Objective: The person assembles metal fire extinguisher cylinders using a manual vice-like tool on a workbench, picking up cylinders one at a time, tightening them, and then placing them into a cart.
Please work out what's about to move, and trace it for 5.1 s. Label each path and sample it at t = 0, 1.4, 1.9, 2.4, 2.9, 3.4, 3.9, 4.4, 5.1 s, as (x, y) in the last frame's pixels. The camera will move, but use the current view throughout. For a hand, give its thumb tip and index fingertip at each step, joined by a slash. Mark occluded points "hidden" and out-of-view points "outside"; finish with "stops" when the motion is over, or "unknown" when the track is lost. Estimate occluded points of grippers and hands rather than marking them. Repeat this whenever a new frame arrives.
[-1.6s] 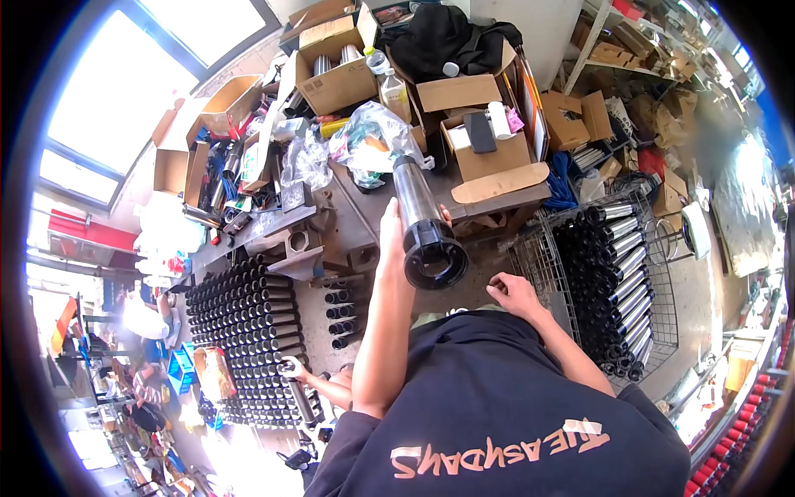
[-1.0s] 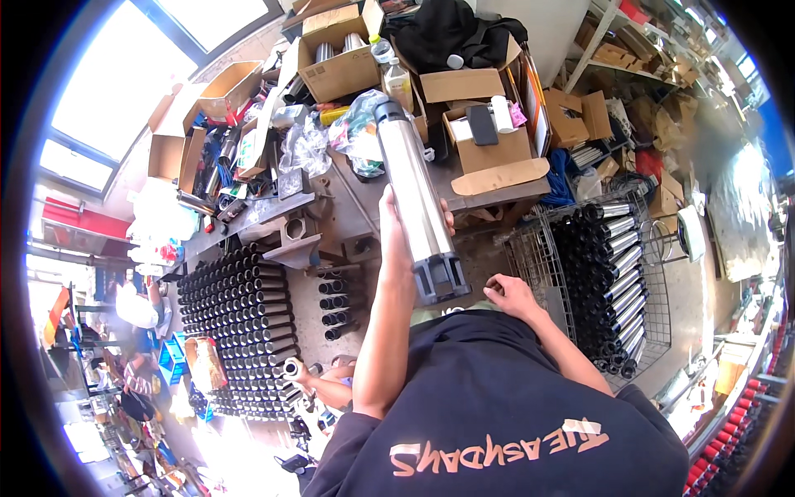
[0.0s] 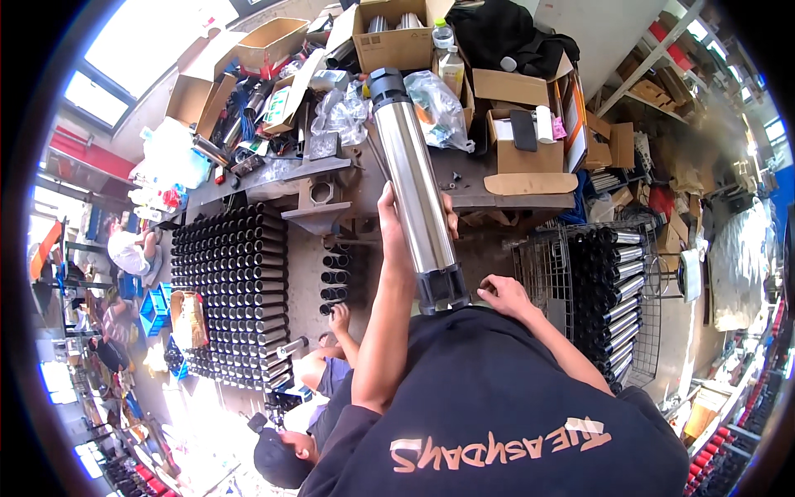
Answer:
steel cylinder with black end caps: (415, 189) (300, 215) (292, 168) (284, 171) (303, 191) (306, 147) (280, 178) (289, 192) (265, 195)
long dark metal rod: (379, 162) (367, 161) (323, 104) (277, 79) (420, 131) (368, 164) (358, 185) stops
left hand: (383, 185)/(438, 191) (281, 199)/(304, 191) (274, 156)/(291, 155) (270, 162)/(288, 160) (277, 173)/(297, 165) (267, 156)/(317, 132) (244, 182)/(290, 162) (253, 199)/(298, 184) (229, 204)/(270, 181)
right hand: (481, 292)/(485, 285) (461, 252)/(472, 264) (467, 162)/(488, 169) (435, 95)/(443, 108) (531, 147)/(533, 162) (426, 221)/(432, 235) (425, 221)/(430, 230) (494, 237)/(496, 243) (484, 239)/(485, 246)

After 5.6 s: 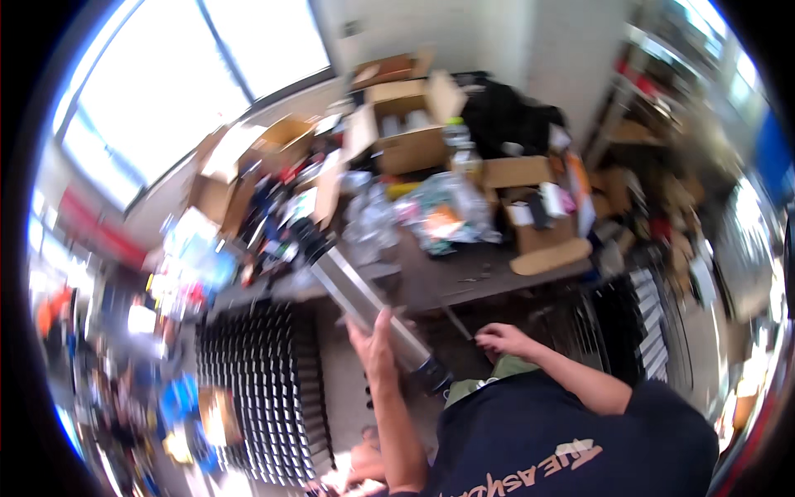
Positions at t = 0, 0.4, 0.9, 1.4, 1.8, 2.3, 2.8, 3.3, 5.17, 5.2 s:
steel cylinder with black end caps: (368, 307) (530, 286) (662, 344) (647, 324) hidden hidden hidden hidden hidden hidden
steel cylinder with black end caps: hidden hidden hidden hidden (390, 391) (388, 402) (403, 416) (355, 333) (347, 261) (340, 270)
long dark metal rod: (450, 316) (450, 316) (450, 316) (450, 316) (450, 316) (452, 297) (453, 279) (446, 245) (371, 286) (352, 296)
left hand: (382, 311)/(367, 301) (535, 299)/(515, 281) (561, 339)/(553, 328) (442, 407)/(439, 409) (431, 403)/(427, 411) (405, 398)/(397, 397) (419, 456)/(407, 462) (370, 337)/(330, 333) (359, 267)/(337, 273) (363, 268)/(340, 281)
right hand: (478, 339)/(478, 338) (547, 343)/(538, 346) (646, 357)/(642, 368) (636, 358)/(639, 362) (562, 327)/(566, 320) (473, 316)/(478, 319) (489, 305)/(495, 309) (494, 276)/(504, 280) (486, 319)/(468, 310) (477, 308)/(472, 303)

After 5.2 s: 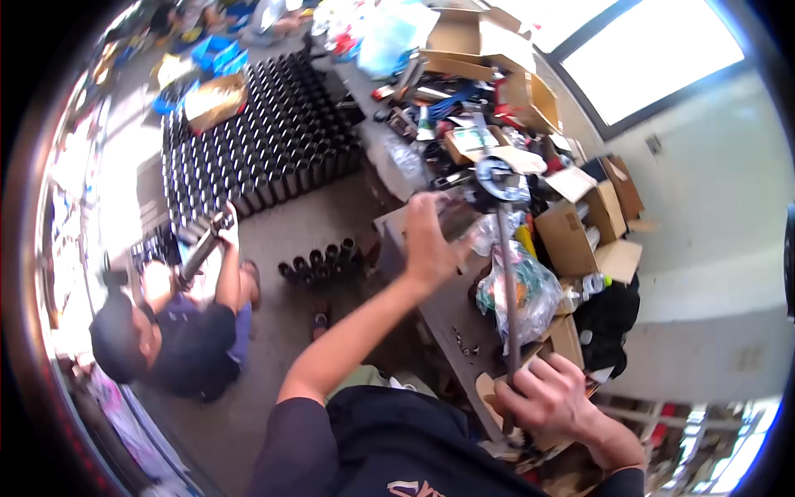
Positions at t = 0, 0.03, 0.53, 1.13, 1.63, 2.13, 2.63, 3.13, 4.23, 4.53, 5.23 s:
steel cylinder with black end caps: (462, 214) (450, 209) (436, 210) stops
long dark metal rod: (509, 292) (506, 272) (509, 147) (466, 165) (440, 197) (407, 241) (367, 218) (371, 214) (416, 95) (447, 113) (517, 232)
left hand: (462, 232)/(447, 207) (464, 237)/(440, 214) (577, 206)/(581, 232) (398, 172)/(388, 170) (404, 96)/(402, 93) (417, 86)/(395, 95) (510, 121)/(506, 119) (315, 263)/(327, 303) (324, 129)/(307, 122) (366, 121)/(342, 107) (451, 127)/(447, 116)
right hand: (484, 406)/(490, 388) (496, 397)/(504, 393) (357, 99)/(356, 98) (530, 133)/(524, 120) (554, 281)/(561, 291) (503, 315)/(506, 326) (324, 283)/(307, 295) (424, 234)/(438, 226) (548, 170)/(554, 159) (560, 205)/(579, 201) (548, 336)/(559, 345)

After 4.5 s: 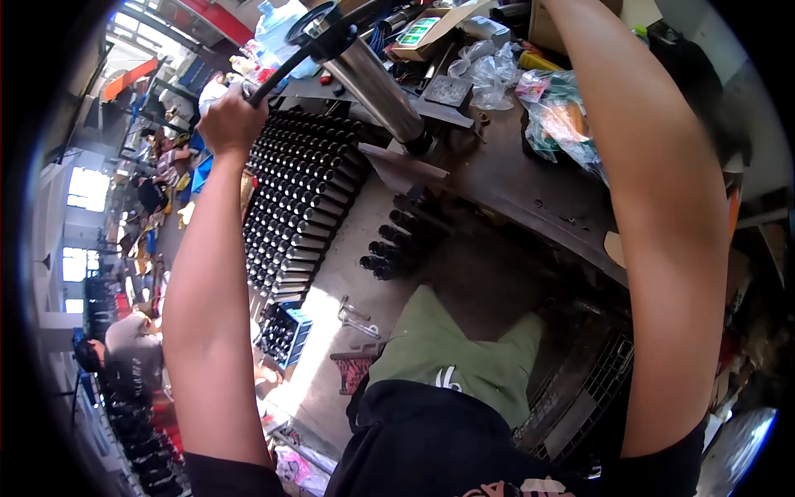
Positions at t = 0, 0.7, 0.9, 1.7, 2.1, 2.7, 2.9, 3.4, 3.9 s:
steel cylinder with black end caps: (373, 89) (373, 89) (373, 89) (372, 64) (371, 97) (397, 193) (396, 177) (366, 158) (381, 178)
long dark metal rod: (348, 25) (340, 39) (338, 33) outside hidden (524, 127) (481, 123) (475, 163) (476, 98)
left hand: (263, 88)/(242, 98) (332, 27)/(322, 25) (323, 27)/(316, 26) (393, 141)/(414, 124) (357, 119)/(369, 98) (365, 177)/(431, 203) (358, 158)/(423, 172) (331, 137)/(395, 152) (360, 153)/(406, 169)
right hand: outside (589, 91)/(621, 98) (551, 61)/(594, 61) (478, 93)/(477, 101) (717, 246)/(720, 266) (538, 289)/(539, 304) (534, 260)/(534, 274) (538, 271)/(537, 288) (554, 296)/(557, 323)

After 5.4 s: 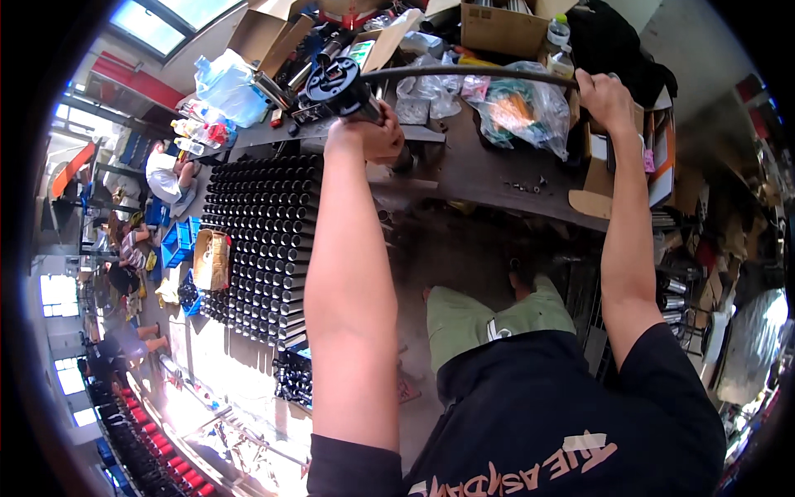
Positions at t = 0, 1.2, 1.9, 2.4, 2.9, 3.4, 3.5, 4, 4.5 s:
steel cylinder with black end caps: (370, 122) (378, 132) (381, 156) (376, 174) (377, 200) (360, 187) (362, 182) (390, 161) (379, 181)
long dark metal rod: (466, 71) (500, 170) (468, 154) (461, 162) stops
left hand: (362, 116)/(392, 138) (352, 164)/(423, 109) (334, 149)/(392, 135) (317, 200)/(356, 152) (336, 204)/(385, 187) (320, 193)/(378, 170) (322, 188)/(380, 172) (461, 222)/(372, 164) (330, 181)/(401, 151)
right hand: (580, 71)/(590, 84) (551, 214)/(561, 240) (478, 207)/(480, 216) (507, 224)/(507, 227) (540, 237)/(544, 241) (531, 239)/(538, 239) (528, 233)/(532, 234) (360, 145)/(345, 135) (358, 45)/(351, 75)

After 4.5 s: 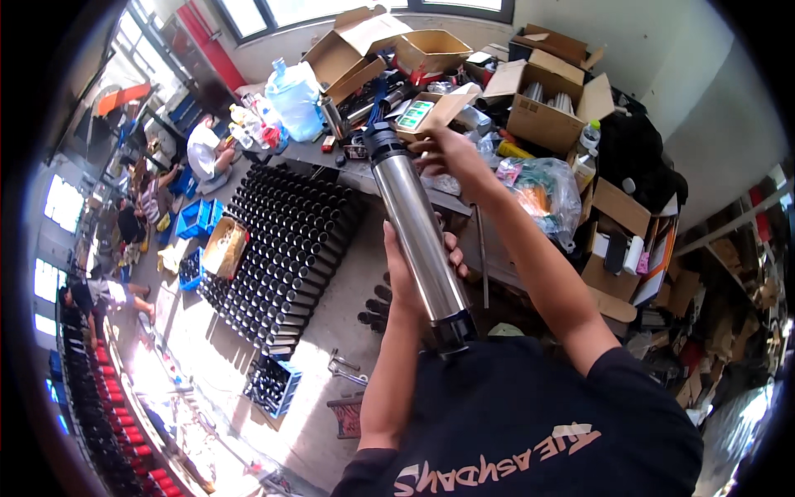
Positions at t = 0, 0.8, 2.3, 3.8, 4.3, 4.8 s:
steel cylinder with black end caps: (420, 236) (410, 227) (418, 188) (457, 205) (420, 198) (416, 215)
long dark metal rod: (483, 255) (482, 236) (506, 188) (533, 191) (493, 226) (484, 231)
left hand: (383, 224)/(442, 218) (374, 215)/(425, 207) (406, 181)/(425, 186) (436, 200)/(470, 188) (386, 184)/(421, 184) (380, 196)/(421, 199)
right hand: (433, 122)/(419, 142) (493, 272)/(489, 280) (582, 219)/(590, 225) (573, 249)/(576, 272) (499, 272)/(502, 281) (486, 288)/(489, 295)

